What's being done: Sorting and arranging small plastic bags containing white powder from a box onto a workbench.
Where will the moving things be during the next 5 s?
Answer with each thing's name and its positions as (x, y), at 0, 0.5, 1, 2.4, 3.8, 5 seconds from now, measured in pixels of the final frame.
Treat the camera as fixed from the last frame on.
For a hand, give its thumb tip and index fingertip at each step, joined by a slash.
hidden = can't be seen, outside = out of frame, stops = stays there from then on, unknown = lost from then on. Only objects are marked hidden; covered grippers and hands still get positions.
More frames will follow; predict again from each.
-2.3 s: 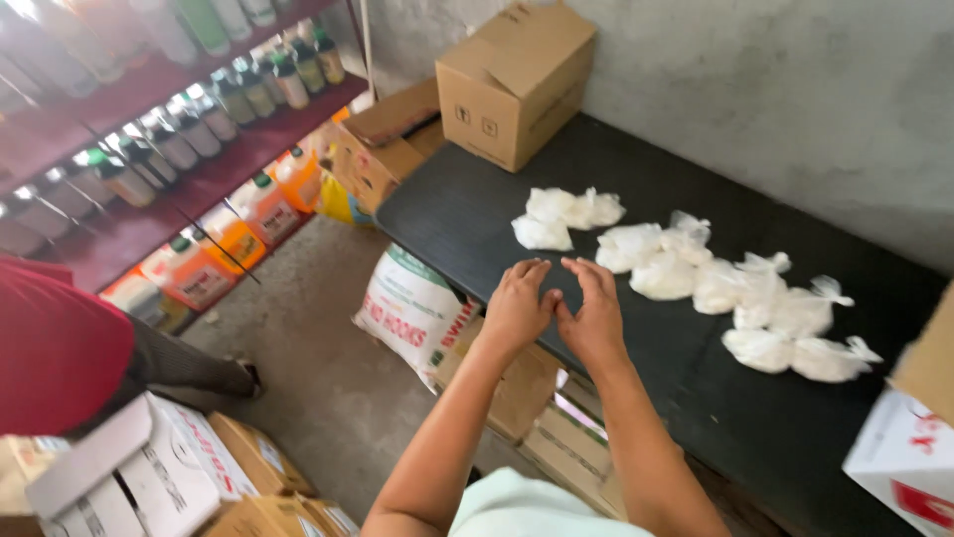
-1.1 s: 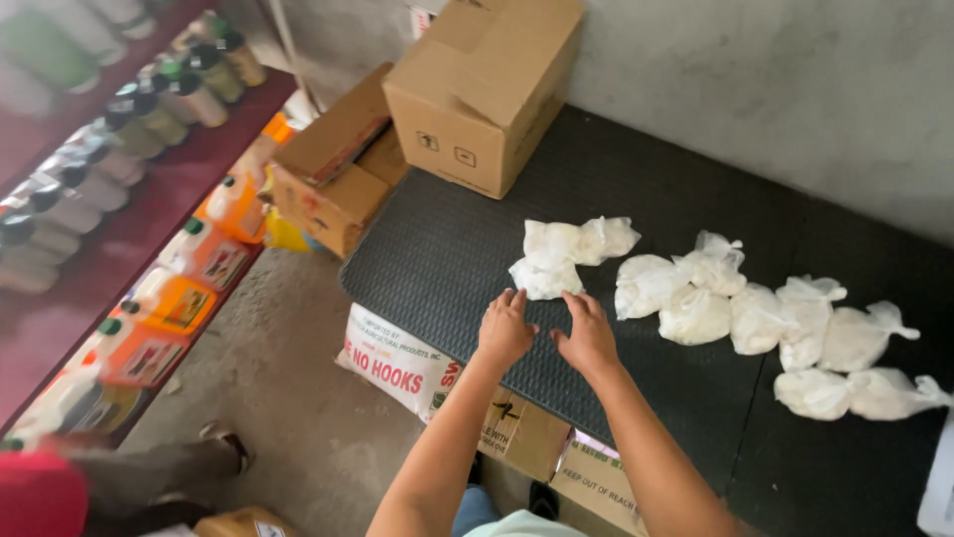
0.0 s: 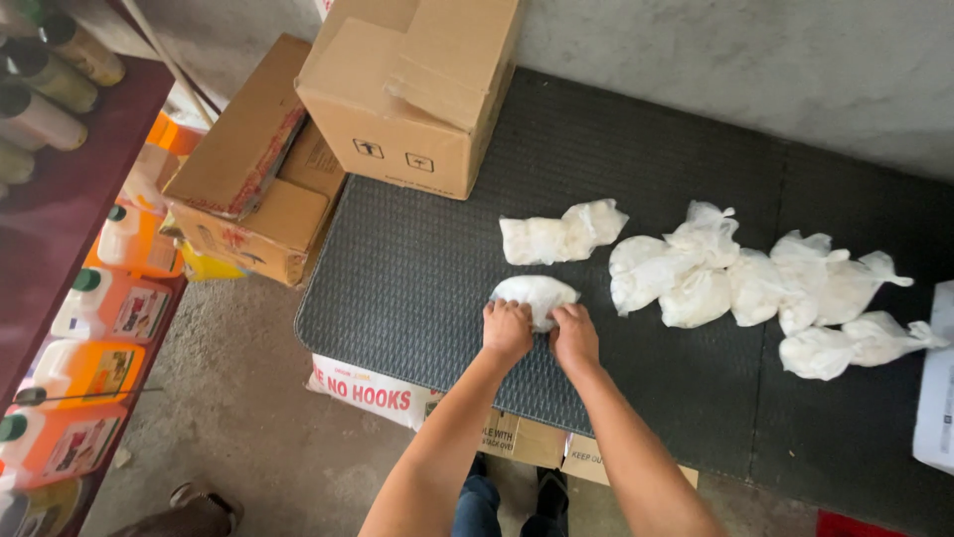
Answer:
small bag of white powder: (534, 297) (564, 361) (704, 414) outside outside outside
left hand: (525, 324)/(528, 318) (564, 376)/(562, 375) (724, 443)/(717, 438) outside outside outside
right hand: (557, 328)/(550, 316) (588, 381)/(583, 365) (733, 449)/(737, 439) outside outside outside

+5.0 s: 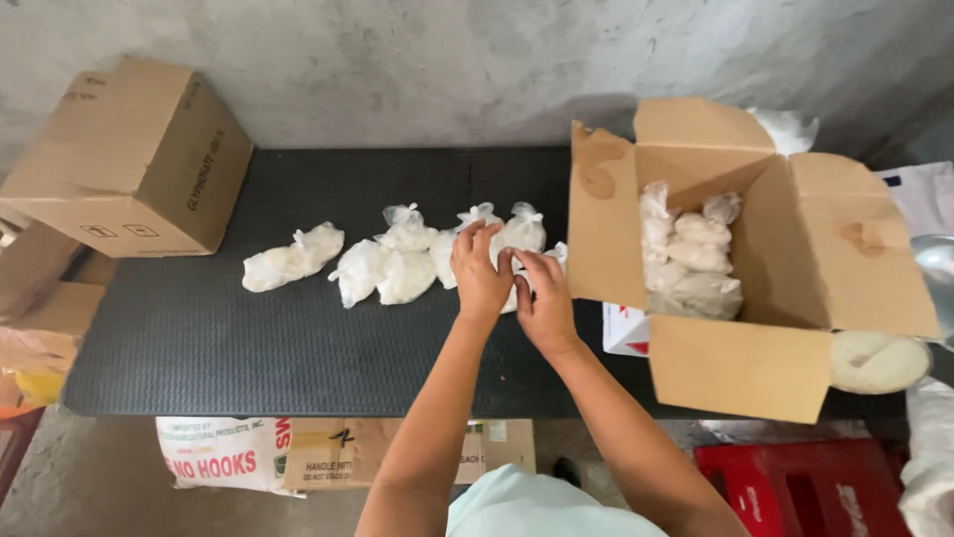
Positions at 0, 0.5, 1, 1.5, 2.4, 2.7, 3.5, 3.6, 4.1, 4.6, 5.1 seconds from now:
small bag of white powder: (558, 258) (558, 258) (558, 258) (557, 255) (541, 294) (520, 330) (518, 379) (531, 391) (701, 448) (807, 436) (764, 297)
small bag of white powder: (510, 298) (510, 298) (510, 298) (510, 298) (475, 320) (452, 345) (452, 370) stops
left hand: (506, 250)/(498, 226) (484, 259)/(479, 231) (510, 255)/(513, 229) (534, 276)/(541, 256) (515, 317)/(523, 303) (494, 340)/(501, 335) (501, 362)/(503, 357) (513, 370)/(513, 365) (673, 417)/(673, 413) (790, 403)/(786, 395) (756, 273)/(757, 268)
right hand: (519, 278)/(517, 250) (497, 270)/(500, 235) (519, 256)/(522, 227) (530, 272)/(544, 246) (527, 323)/(525, 295) (514, 353)/(505, 330) (529, 363)/(523, 358) (542, 376)/(534, 370) (730, 432)/(722, 428) (851, 422)/(842, 414) (792, 277)/(786, 268)

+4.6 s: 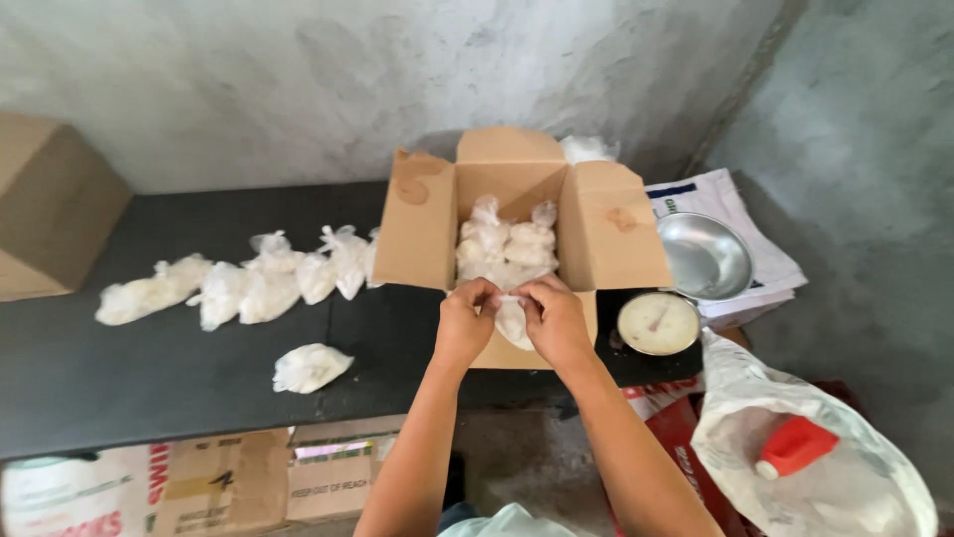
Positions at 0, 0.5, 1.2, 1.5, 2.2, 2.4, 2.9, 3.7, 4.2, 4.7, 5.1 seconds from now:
small bag of white powder: (513, 321) (503, 228) (499, 226) (509, 230) hidden hidden hidden hidden hidden hidden hidden
left hand: (498, 297)/(495, 292) (497, 218)/(496, 213) (500, 239)/(497, 219) (507, 243)/(508, 221) (521, 308)/(517, 282) (493, 313)/(484, 287) (359, 340)/(345, 317) (275, 382)/(232, 345) (297, 371)/(279, 334) (283, 364)/(280, 351) (278, 359)/(278, 354)
right hand: (525, 298)/(516, 291) (518, 216)/(511, 209) (506, 229)/(502, 216) (513, 235)/(511, 222) (529, 302)/(524, 282) (499, 306)/(492, 289) (366, 332)/(353, 318) (290, 372)/(271, 338) (301, 371)/(284, 339) (313, 355)/(287, 347) (315, 347)/(300, 343)

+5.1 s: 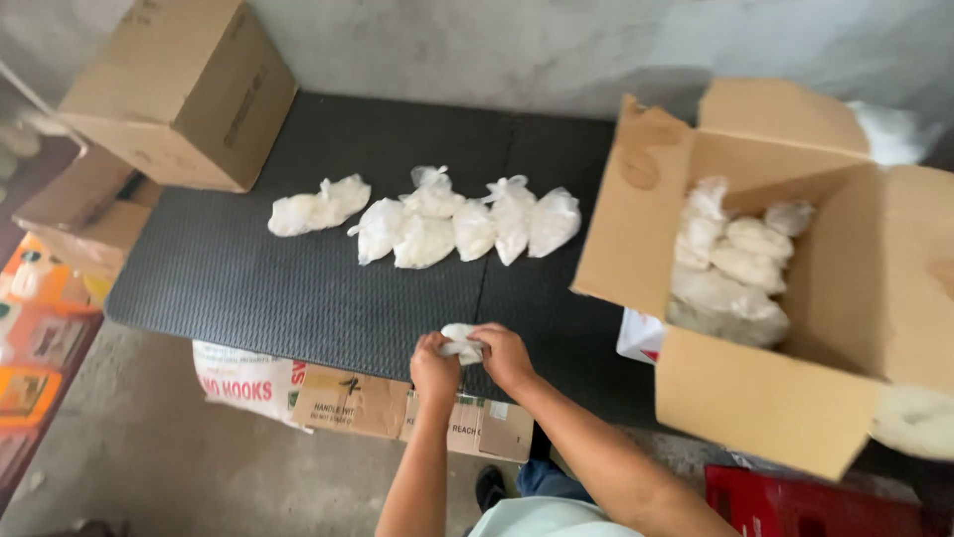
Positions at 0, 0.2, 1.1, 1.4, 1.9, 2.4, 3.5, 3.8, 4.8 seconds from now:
small bag of white powder: (461, 343) (473, 328) (707, 268) (741, 241) (735, 217) (746, 208) hidden hidden hidden
left hand: (446, 349)/(447, 344) (462, 342)/(461, 333) (703, 264)/(707, 252) (736, 235)/(737, 217) (716, 202)/(717, 181) (731, 228)/(734, 184) (406, 346)/(388, 316) (388, 333)/(369, 302) (364, 274)/(356, 257)
right hand: (485, 344)/(470, 336) (504, 341)/(489, 329) (744, 283)/(737, 262) (780, 245)/(771, 226) (762, 207)/(754, 183) (738, 227)/(741, 199) (409, 342)/(398, 321) (390, 327)/(380, 307) (351, 259)/(343, 219)

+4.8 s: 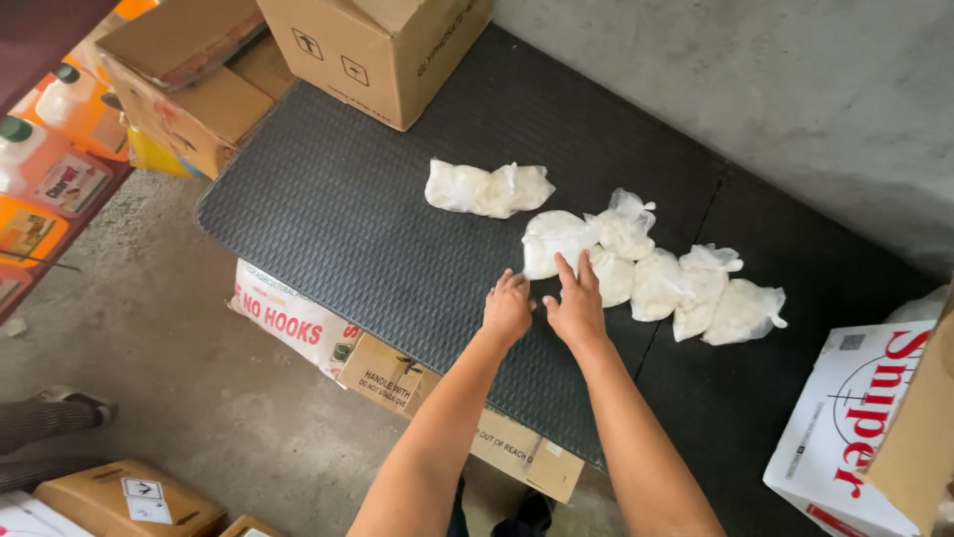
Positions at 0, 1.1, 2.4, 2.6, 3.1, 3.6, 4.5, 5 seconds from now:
small bag of white powder: (553, 243) (495, 328) outside outside outside outside (916, 429) hidden
left hand: (531, 306)/(525, 281) (470, 331)/(480, 321) outside outside outside outside (953, 454)/outside outside
right hand: (546, 301)/(559, 253) (514, 345)/(505, 323) outside outside outside outside outside outside

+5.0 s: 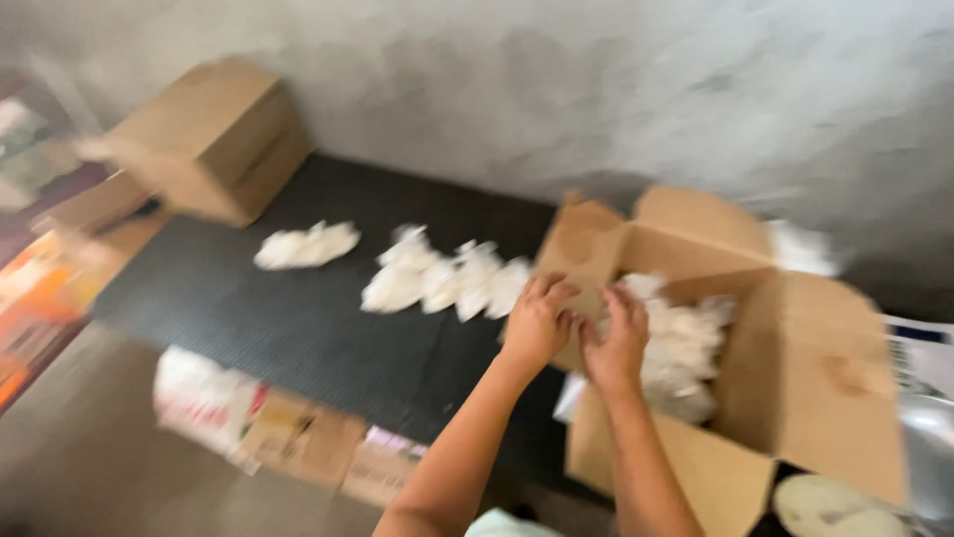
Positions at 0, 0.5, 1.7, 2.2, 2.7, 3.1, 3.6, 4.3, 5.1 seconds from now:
small bag of white powder: (283, 251) (283, 251) (283, 251) (283, 251) (283, 251) (283, 249) (252, 282) (257, 320) (297, 346)
left hand: (566, 315)/(572, 289) (293, 376)/(278, 349) (227, 297)/(215, 269) (242, 270)/(235, 238) (263, 271)/(261, 260) (272, 284)/(274, 265) (242, 312)/(247, 295) (239, 322)/(247, 306) (266, 333)/(283, 324)
right hand: (583, 319)/(602, 288) (306, 375)/(304, 340) (246, 292)/(240, 258) (255, 273)/(257, 243) (263, 268)/(267, 239) (275, 283)/(274, 255) (241, 295)/(247, 275) (259, 324)/(253, 302) (289, 361)/(289, 328)

